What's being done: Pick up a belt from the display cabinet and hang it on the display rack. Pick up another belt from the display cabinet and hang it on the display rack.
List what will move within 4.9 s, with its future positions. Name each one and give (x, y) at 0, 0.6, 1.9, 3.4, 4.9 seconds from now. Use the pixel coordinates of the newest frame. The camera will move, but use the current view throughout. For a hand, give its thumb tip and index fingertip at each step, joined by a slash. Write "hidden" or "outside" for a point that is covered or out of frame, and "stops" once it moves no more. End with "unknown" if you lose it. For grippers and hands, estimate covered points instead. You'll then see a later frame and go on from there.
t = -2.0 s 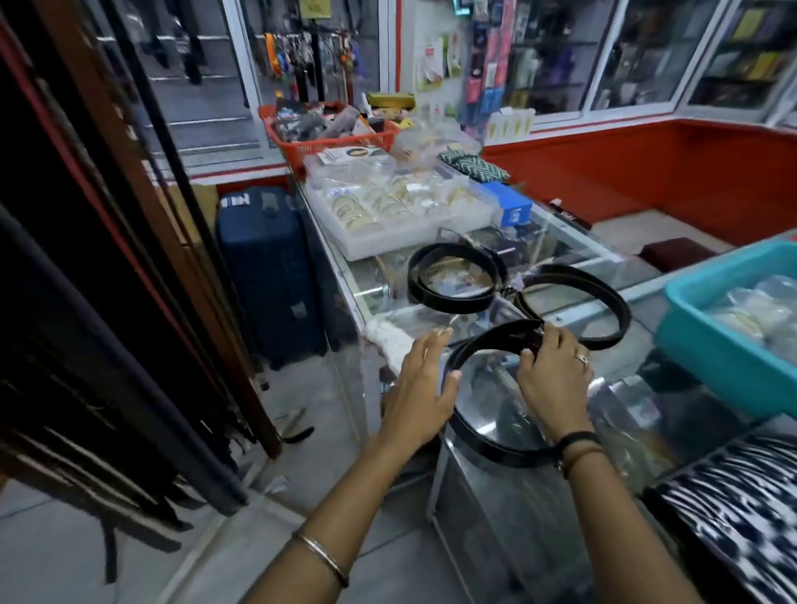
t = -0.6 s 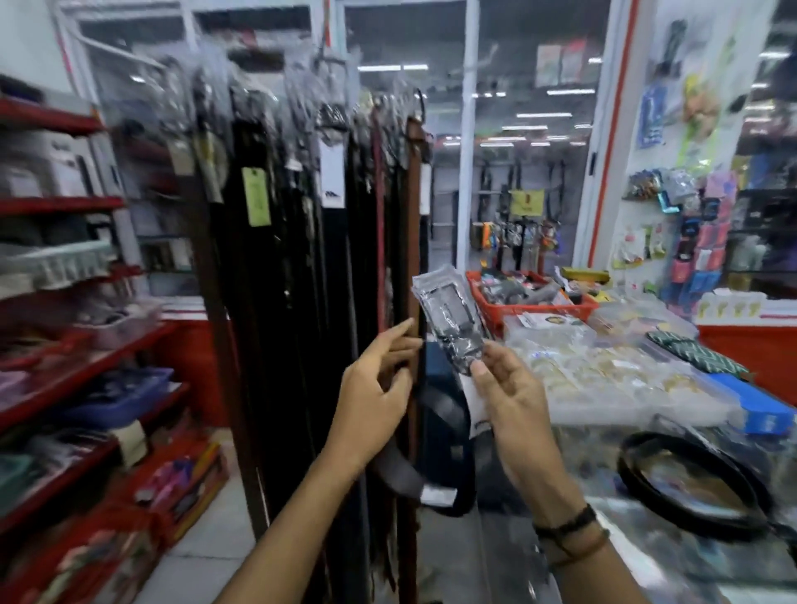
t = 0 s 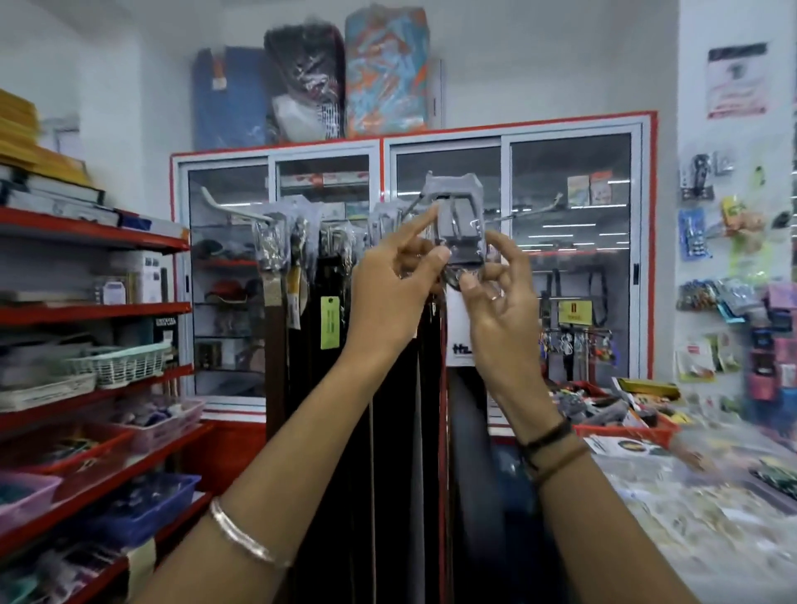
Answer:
black belt with silver buckle and white tag: (471, 417) (443, 382) hidden (414, 424) (414, 424)
black belt with plastic-wrapped buckle: outside outside outside outside (438, 374)
left hand: (443, 249)/(435, 200) (424, 206)/(417, 170) (796, 583)/outside (709, 518)/(709, 528) (426, 205)/(417, 170)
right hand: (463, 272)/(480, 231) (441, 229)/(461, 189) outside (738, 564)/(742, 530) (432, 246)/(460, 207)

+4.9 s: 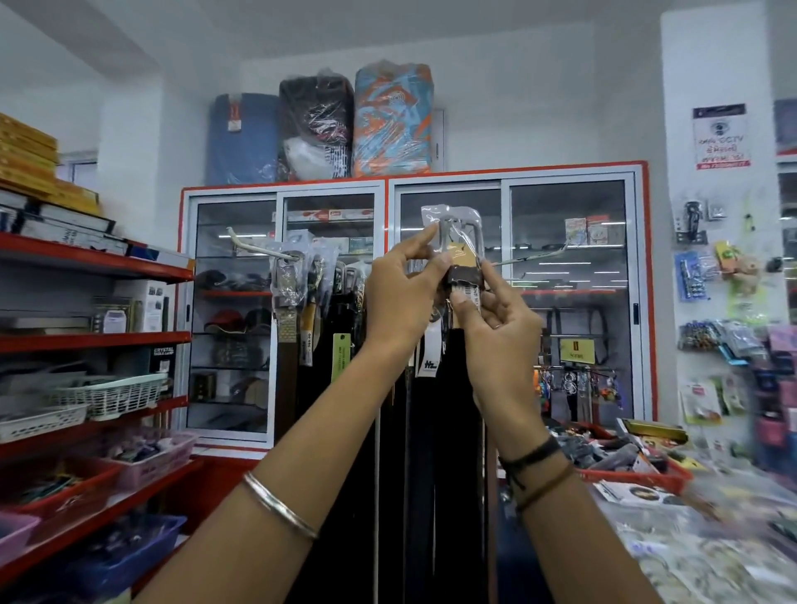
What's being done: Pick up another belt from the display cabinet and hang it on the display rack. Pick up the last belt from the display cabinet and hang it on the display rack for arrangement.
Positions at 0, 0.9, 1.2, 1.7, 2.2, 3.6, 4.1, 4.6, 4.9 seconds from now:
black belt with plastic-wrapped buckle: (463, 423) (429, 433) stops
dark belt with metal buckle and yellow tag: outside outside outside outside outside outside (246, 531) (210, 445) (212, 435)
left hand: (449, 253)/(440, 220) (537, 415)/(548, 402) outside/(755, 600) outside outside (486, 505)/(491, 520) (236, 335)/(246, 351) (195, 261)/(173, 228) (203, 251)/(213, 240)
right hand: (455, 292)/(481, 255) (594, 426)/(590, 396) outside outside outside (490, 567)/(499, 538) (251, 386)/(269, 339) (206, 301)/(228, 267) (207, 286)/(229, 256)

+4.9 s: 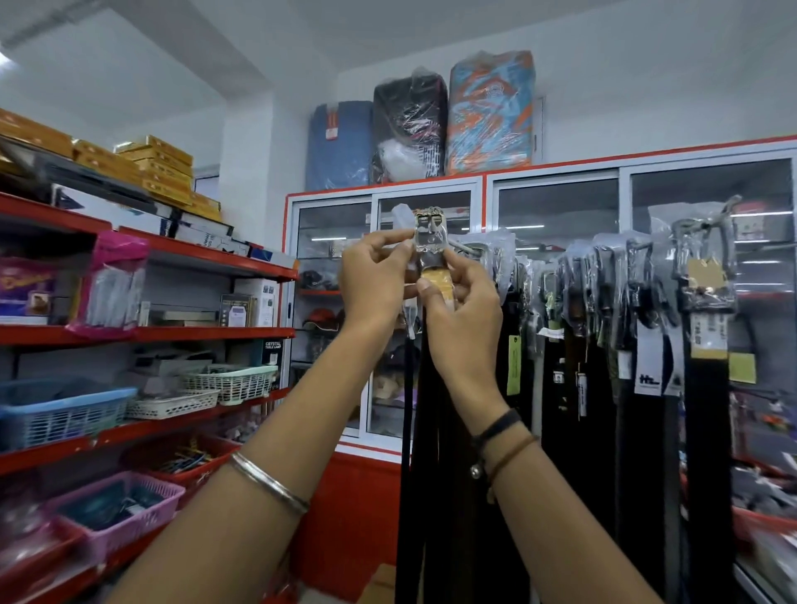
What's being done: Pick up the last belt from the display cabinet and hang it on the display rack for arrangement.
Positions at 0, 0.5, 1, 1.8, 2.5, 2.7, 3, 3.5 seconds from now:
dark belt with metal buckle and yellow tag: (438, 442) (438, 442) (433, 449) (457, 451) (469, 447) stops
left hand: (409, 241)/(417, 229) (408, 242)/(418, 233) (414, 264)/(418, 247) (453, 316)/(452, 271) (638, 322)/(627, 265) (707, 327)/(708, 262) (673, 333)/(679, 276) (653, 336)/(672, 284)
right hand: (420, 278)/(438, 246) (417, 275)/(442, 245) (440, 304)/(448, 273) (472, 340)/(469, 309) (725, 377)/(740, 324) (713, 384)/(724, 327) (682, 384)/(688, 331) (692, 404)/(696, 353)

